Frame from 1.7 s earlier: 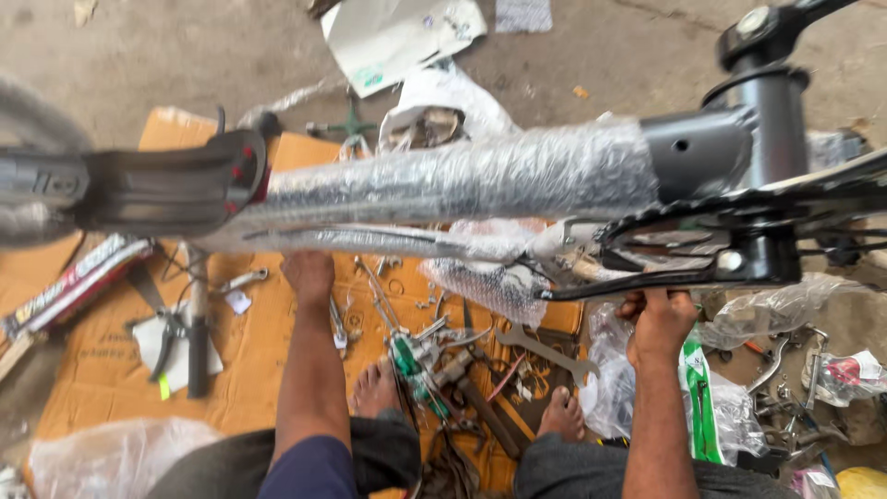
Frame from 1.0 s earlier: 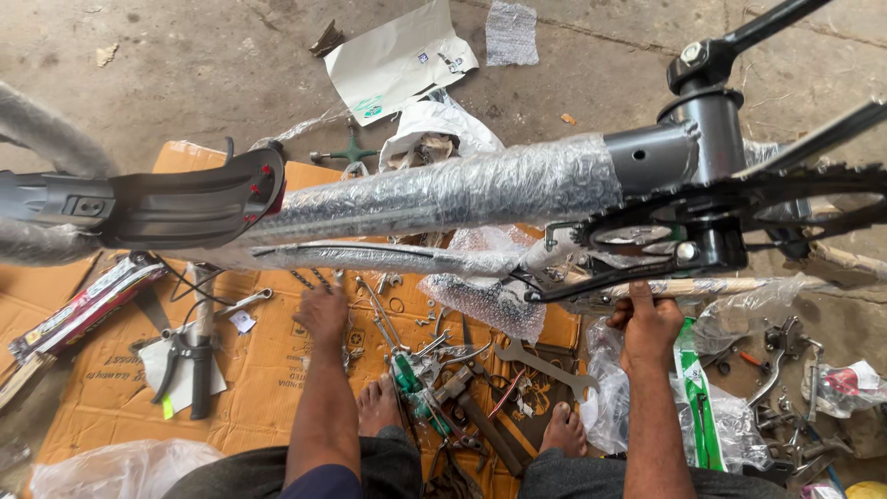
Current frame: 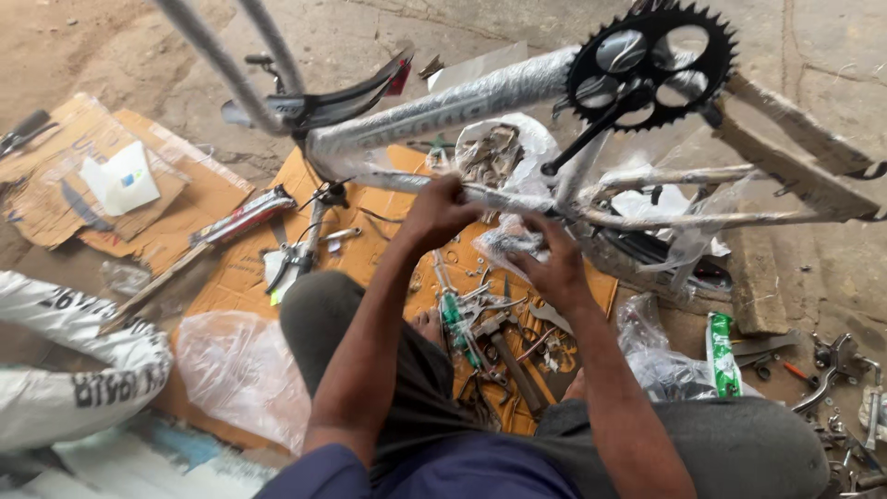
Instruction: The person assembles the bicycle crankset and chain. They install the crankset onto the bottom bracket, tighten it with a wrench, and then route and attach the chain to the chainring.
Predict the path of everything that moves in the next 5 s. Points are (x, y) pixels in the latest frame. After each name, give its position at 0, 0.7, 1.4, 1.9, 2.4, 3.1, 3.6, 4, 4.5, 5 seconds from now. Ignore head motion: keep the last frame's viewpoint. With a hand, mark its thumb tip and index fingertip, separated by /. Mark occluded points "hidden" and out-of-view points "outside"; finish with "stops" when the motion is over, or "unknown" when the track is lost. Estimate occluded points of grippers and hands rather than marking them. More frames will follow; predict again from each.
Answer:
black bicycle chain: (395, 218) (481, 229) (558, 238) (579, 257) (602, 269) (609, 274) (614, 274) (614, 277) (582, 281) (581, 257)
left hand: (481, 211)/(461, 210) (358, 46)/(359, 61) (386, 114)/(392, 134) (430, 167)/(425, 173) (434, 157)/(441, 179) (459, 180)/(454, 190) (469, 187)/(460, 196) (461, 214)/(461, 203) (522, 241)/(532, 215) (579, 260)/(578, 248)
right hand: (511, 256)/(524, 222) (585, 329)/(577, 326) (813, 262)/(788, 274) (850, 278)/(835, 290) outside/(869, 322) outside/(856, 307) (882, 291)/(831, 298) (879, 288)/(831, 297) (688, 266)/(671, 269) (587, 259)/(585, 252)

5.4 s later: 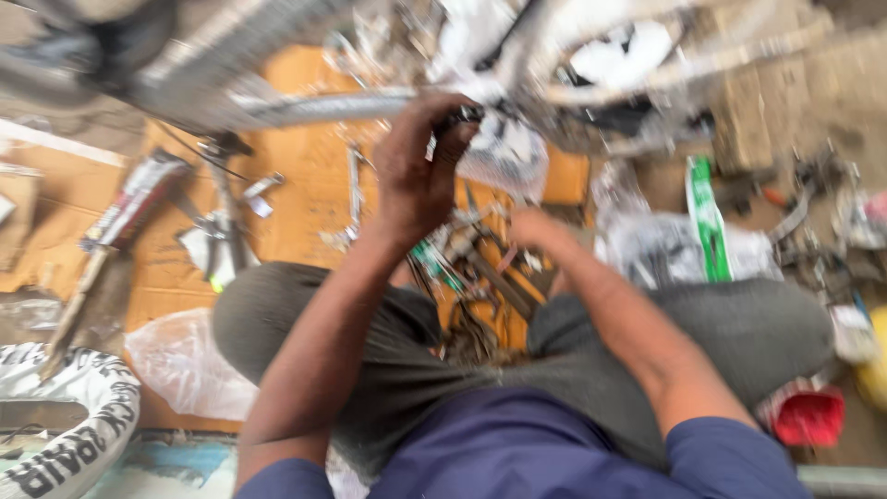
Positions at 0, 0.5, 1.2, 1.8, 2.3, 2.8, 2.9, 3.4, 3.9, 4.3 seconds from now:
black bicycle chain: (468, 116) (419, 102) (472, 106) (485, 120) (498, 141) (497, 142) (497, 143) (496, 154) (495, 173) (524, 173)
metal pliers: hidden hidden (492, 216) (517, 219) (514, 216) (516, 214) (516, 215) (518, 221) (496, 226) hidden
left hand: (473, 122)/(462, 105) (423, 113)/(425, 89) (479, 116)/(480, 91) (487, 125)/(490, 102) (497, 148)/(509, 124) (492, 150)/(504, 131) (491, 151)/(503, 130) (493, 158)/(504, 138) (503, 152)/(507, 137) (521, 179)/(519, 166)
right hand: (504, 224)/(506, 214) (453, 240)/(457, 229) (506, 215)/(506, 222) (511, 261)/(496, 245) (536, 244)/(502, 240) (538, 238)/(510, 245) (538, 237)/(510, 237) (542, 231)/(509, 243) (505, 204)/(511, 178) (527, 178)/(534, 167)

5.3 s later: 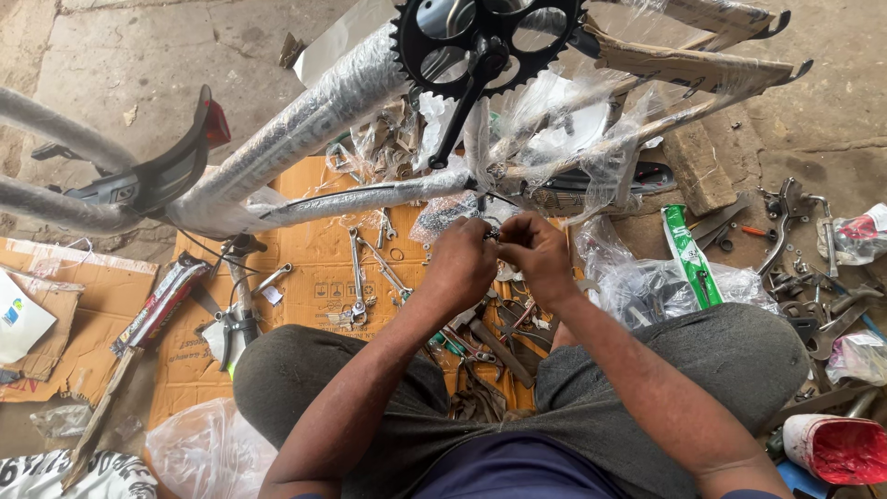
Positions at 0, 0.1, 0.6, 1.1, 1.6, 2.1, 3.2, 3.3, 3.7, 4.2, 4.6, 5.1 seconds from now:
black bicycle chain: (493, 236) (494, 239) (496, 243) (505, 258) (530, 238) (546, 152) (543, 160) (541, 160) (542, 162) (550, 158) (573, 118) (518, 196)
left hand: (485, 245)/(485, 240) (487, 244)/(486, 240) (489, 243)/(485, 250) (506, 231)/(503, 239) (568, 114)/(565, 108) unknown
right hand: (500, 246)/(506, 232) (495, 243)/(502, 234) (498, 244)/(500, 243) (544, 223)/(543, 218) (584, 177)/(564, 192) (559, 105)/(537, 117) (579, 68)/(584, 91) (578, 70)/(585, 91) (581, 73)/(586, 93) (583, 72)/(590, 95) (548, 218)/(545, 224) (526, 242)/(518, 244)

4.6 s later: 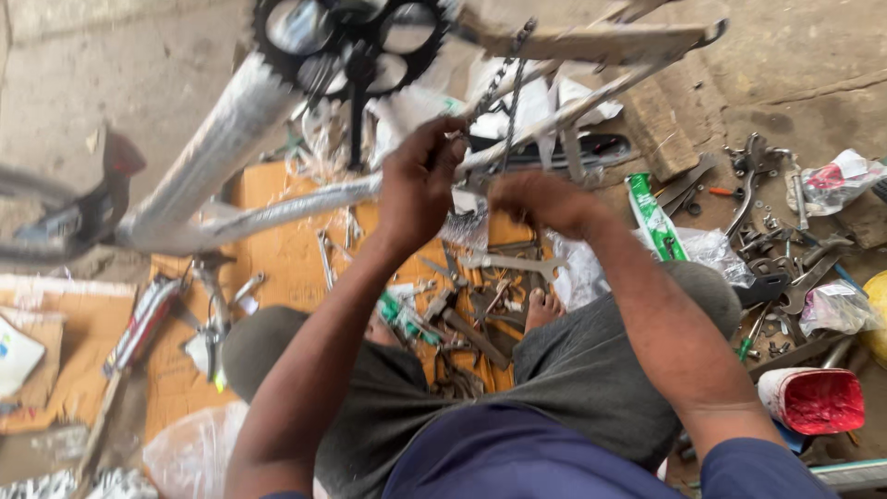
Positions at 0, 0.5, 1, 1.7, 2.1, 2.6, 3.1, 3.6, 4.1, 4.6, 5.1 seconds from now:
black bicycle chain: (502, 104) (458, 189) (455, 188) (479, 178) (489, 165) (496, 166) (489, 169) (483, 170) (481, 174) (489, 161) (493, 157)
left hand: (460, 141)/(459, 117) (427, 209)/(431, 185) (431, 220)/(435, 196) (451, 233)/(446, 201) (456, 232)/(454, 198) (456, 232)/(455, 202) (453, 229)/(450, 203) (448, 229)/(446, 204) (453, 238)/(453, 210) (455, 215)/(454, 202) (453, 204)/(447, 192)
right hand: (498, 206)/(497, 212) (477, 234)/(470, 236) (470, 238)/(454, 228) (479, 220)/(466, 204) (483, 203)/(452, 211) (480, 203)/(454, 219) (471, 221)/(460, 220) (478, 217)/(478, 207) (471, 217)/(476, 209) (475, 220)/(476, 218) (486, 226)/(472, 220)

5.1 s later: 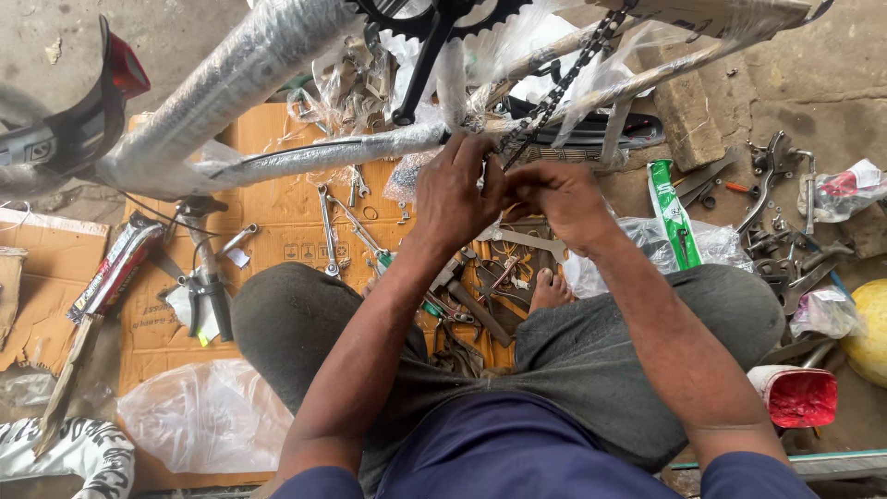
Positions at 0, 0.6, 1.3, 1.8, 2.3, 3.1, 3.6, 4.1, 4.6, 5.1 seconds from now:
black bicycle chain: (541, 111) (537, 109) (527, 121) (531, 119) (531, 120) (514, 138) (515, 124) (529, 117) (545, 115) (548, 113)
metal pliers: hidden (487, 270) (487, 270) (487, 270) (487, 270) (487, 270) (495, 279) (499, 284) (556, 225) (542, 209)
left hand: (493, 158)/(489, 142) (486, 163)/(486, 156) (436, 140)/(487, 152) (447, 146)/(496, 152) (461, 155)/(500, 153) (496, 158)/(496, 143) (495, 144)/(492, 128) (496, 147)/(497, 125) (504, 150)/(508, 125) (508, 155)/(513, 131)
right hand: (517, 187)/(503, 179) (533, 166)/(532, 158) (513, 176)/(513, 163) (511, 165)/(510, 158) (508, 162)/(515, 154) (502, 184)/(497, 181) (492, 295)/(503, 286) (485, 262)/(489, 260) (575, 258)/(543, 236) (578, 240)/(546, 218)

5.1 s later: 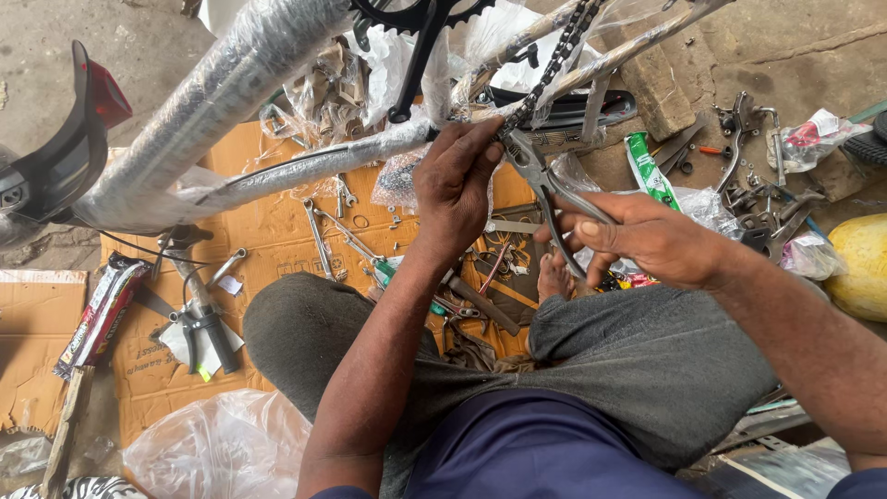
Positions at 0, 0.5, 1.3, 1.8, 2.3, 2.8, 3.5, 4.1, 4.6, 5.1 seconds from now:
black bicycle chain: (534, 97) (538, 102) (511, 118) (554, 68) (498, 121) (446, 129) outside (519, 27) (494, 27) (493, 31)
metal pliers: (546, 194) (554, 203) (495, 278) (466, 246) stops
left hand: (497, 145)/(500, 120) (497, 151)/(502, 123) (397, 127)/(468, 133) (543, 127)/(540, 97) outside outside (365, 44)/(341, 36) (313, 47)/(316, 39) (330, 37)/(319, 34) (330, 26)/outside
right hand: (580, 223)/(542, 206) (581, 209)/(545, 210) (509, 298)/(505, 285) (550, 85)/(571, 47) unknown

